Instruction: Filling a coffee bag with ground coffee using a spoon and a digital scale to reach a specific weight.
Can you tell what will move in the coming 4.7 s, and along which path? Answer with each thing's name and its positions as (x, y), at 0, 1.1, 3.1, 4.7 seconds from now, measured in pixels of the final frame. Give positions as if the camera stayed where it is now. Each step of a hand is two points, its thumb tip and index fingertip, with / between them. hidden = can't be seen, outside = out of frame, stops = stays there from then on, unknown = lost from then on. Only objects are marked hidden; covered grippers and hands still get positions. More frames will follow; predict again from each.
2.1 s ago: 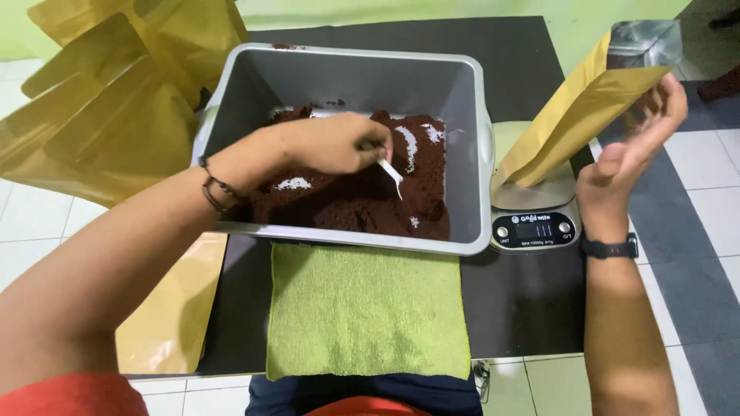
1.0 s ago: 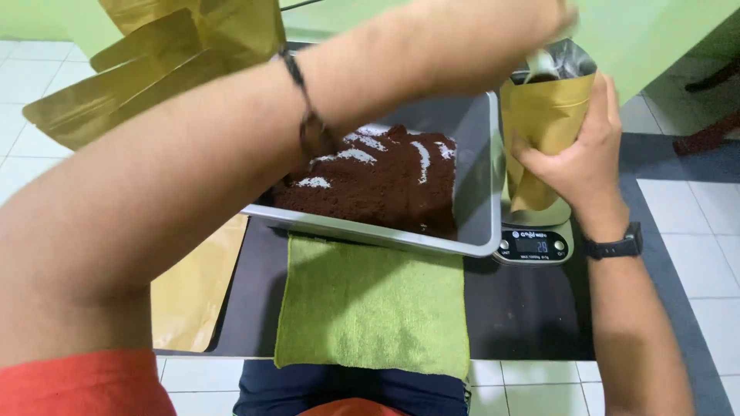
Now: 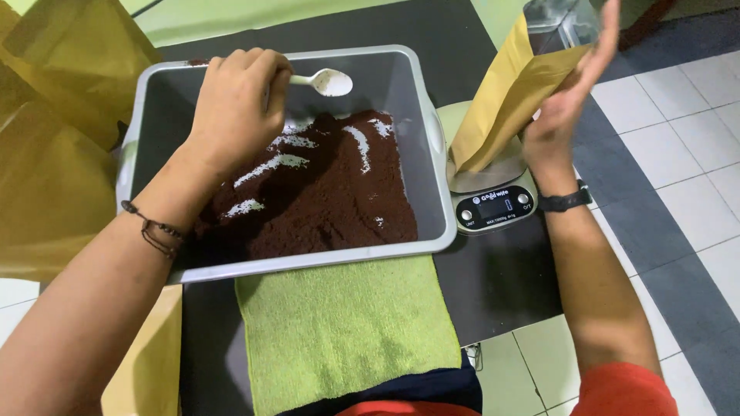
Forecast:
white plastic spoon: (314, 81) (337, 163) outside (351, 155)
left hand: (280, 75)/(281, 79) (304, 155)/(320, 160) outside/(274, 7) (331, 143)/(331, 148)
right hand: (559, 102)/(615, 12) (606, 63)/(577, 91) (589, 61)/(554, 97) (586, 68)/(557, 81)

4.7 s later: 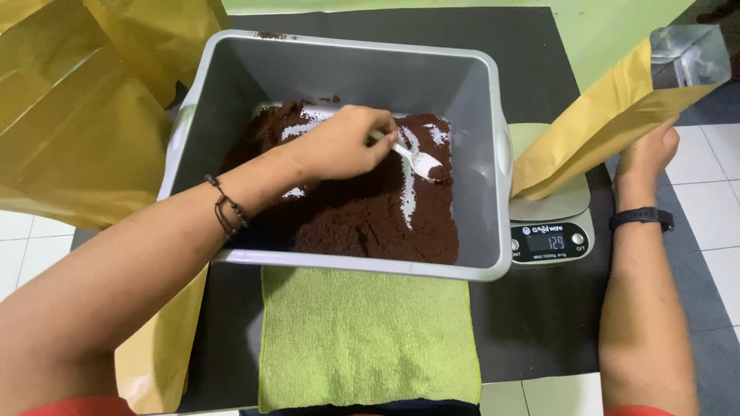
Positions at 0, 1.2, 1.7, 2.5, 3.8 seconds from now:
white plastic spoon: (410, 156) hidden (401, 95) (418, 165) hidden
right hand: (673, 111)/(635, 119) (671, 102)/(622, 137) (673, 100)/(629, 134) (661, 106)/(643, 134) (663, 97)/(620, 135)

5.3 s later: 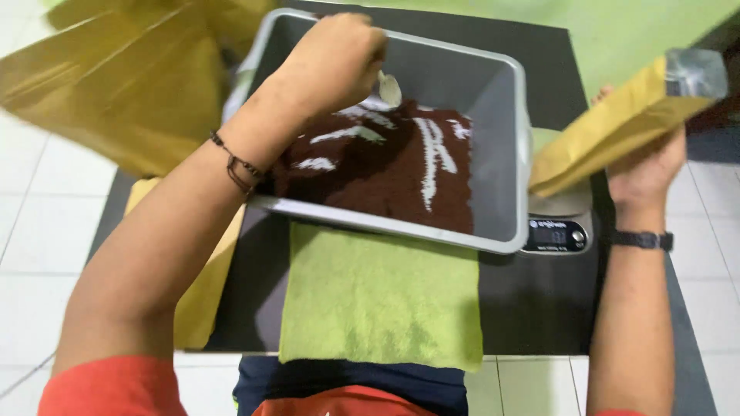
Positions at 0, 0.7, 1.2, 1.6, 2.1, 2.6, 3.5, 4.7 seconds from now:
white plastic spoon: (385, 83) (376, 127) (368, 166) stops
kraft paper coffee pouch: (624, 125) (662, 169) (589, 332) (427, 296) (433, 267) (425, 265) (414, 263) (419, 249)
left hand: (365, 62)/(365, 66) (402, 158)/(392, 120) (441, 415)/(429, 328) (365, 300)/(364, 300) (361, 293)/(361, 295) (360, 285)/(357, 289) (356, 282)/(357, 283) (365, 281)/(357, 284)
right hand: (646, 124)/(629, 120) (683, 159)/(711, 137) (571, 301)/(587, 276) (463, 281)/(450, 277) (441, 288)/(440, 286) (436, 284)/(430, 281) (431, 291)/(421, 278) (428, 283)/(425, 271)

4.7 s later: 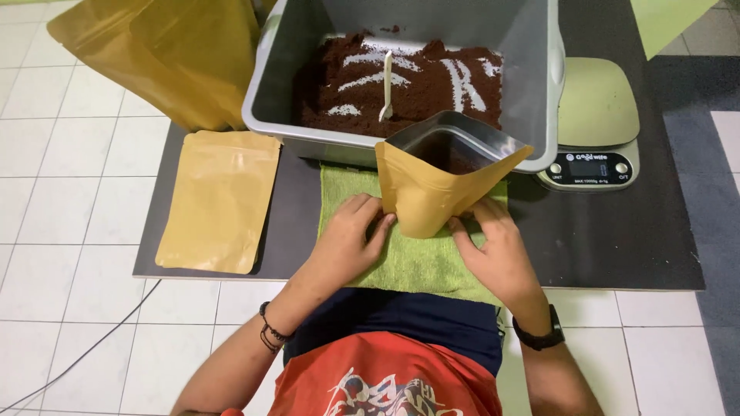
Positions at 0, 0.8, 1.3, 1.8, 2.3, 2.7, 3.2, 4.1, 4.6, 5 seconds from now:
kraft paper coffee pouch: (443, 179) (440, 178) (443, 181) (453, 177) (455, 189) (440, 195) (456, 232) (480, 242) (479, 225) (476, 227)
left hand: (392, 219)/(385, 223) (389, 218)/(385, 217) (389, 220)/(384, 221) (385, 218)/(387, 219) (383, 222)/(383, 227) (381, 234)/(366, 174) (514, 202)/(486, 161) (462, 215)/(456, 205) (429, 187)/(432, 192) (425, 201)/(408, 204)
right hand: (454, 220)/(452, 209) (459, 216)/(459, 213) (455, 220)/(455, 218) (462, 220)/(459, 215) (462, 228)/(460, 226) (499, 220)/(493, 202) (508, 188)/(515, 182) (522, 211)/(524, 201) (537, 204)/(532, 197) (539, 198)/(534, 185)

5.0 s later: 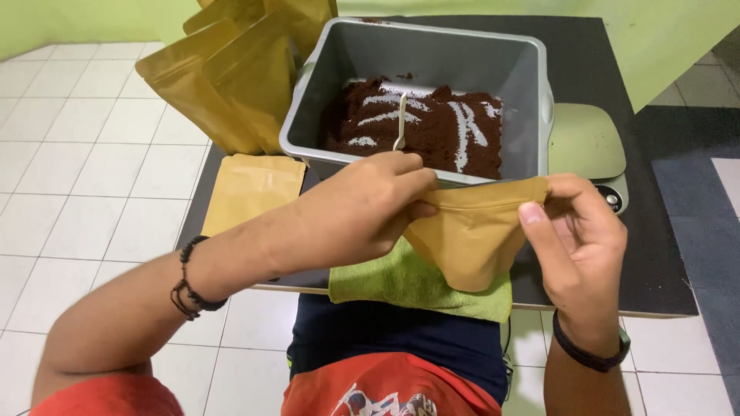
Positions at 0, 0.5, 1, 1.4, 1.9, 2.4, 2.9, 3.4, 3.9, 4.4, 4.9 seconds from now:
kraft paper coffee pouch: (474, 233) (443, 245) (398, 226) (395, 196) (295, 181) (197, 156) (210, 146) (218, 134) stops
kraft paper coffee pouch: (252, 196) (252, 196) (252, 196) (263, 214) (204, 241) (74, 305) (111, 326) (280, 245) (328, 285) (171, 254) (280, 281)
kraft paper coffee pouch: hidden hidden hidden hidden hidden (104, 205) (157, 223) (247, 274) (362, 340) (279, 254) (276, 248)
left hand: (431, 208)/(417, 210) (405, 219)/(378, 224) (344, 216)/(309, 222) (253, 229)/(206, 240) (171, 257)/(170, 261) (22, 348)/(27, 339) (48, 368)/(52, 362) (222, 297)/(224, 290) (277, 290)/(286, 276) (112, 277)/(115, 280) (212, 288)/(220, 291)
right hand: (526, 208)/(523, 198) (467, 227)/(476, 226) (407, 210)/(408, 209) (409, 180)/(419, 192) (298, 165)/(301, 169) (176, 132)/(197, 144) (196, 115)/(198, 100) (390, 144)/(348, 134) (379, 298)/(360, 290) (295, 284)/(292, 287) (385, 268)/(341, 266)

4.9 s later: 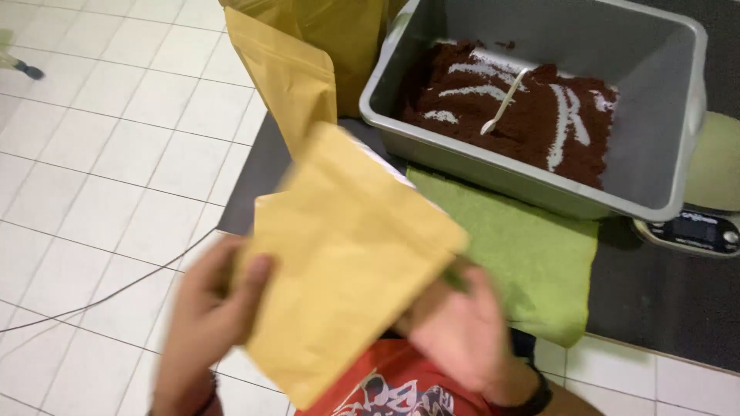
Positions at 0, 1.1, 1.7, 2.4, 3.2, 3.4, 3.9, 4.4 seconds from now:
kraft paper coffee pouch: (341, 266) (605, 310) (540, 280) (530, 263) (540, 259) (534, 253) (546, 272) (653, 217)
left hand: (266, 257)/(271, 259) (555, 325)/(538, 339) (461, 269)/(442, 269) (452, 262)/(422, 260) (473, 249)/(457, 256) (454, 243)/(441, 250) (474, 262)/(458, 269) (501, 234)/(492, 184)
right hand: (457, 273)/(403, 258) (510, 358)/(613, 223) (516, 332)/(570, 209) (527, 327)/(557, 217) (531, 310)/(591, 227) (548, 307)/(592, 224) (513, 311)/(583, 231) (596, 274)/(722, 181)

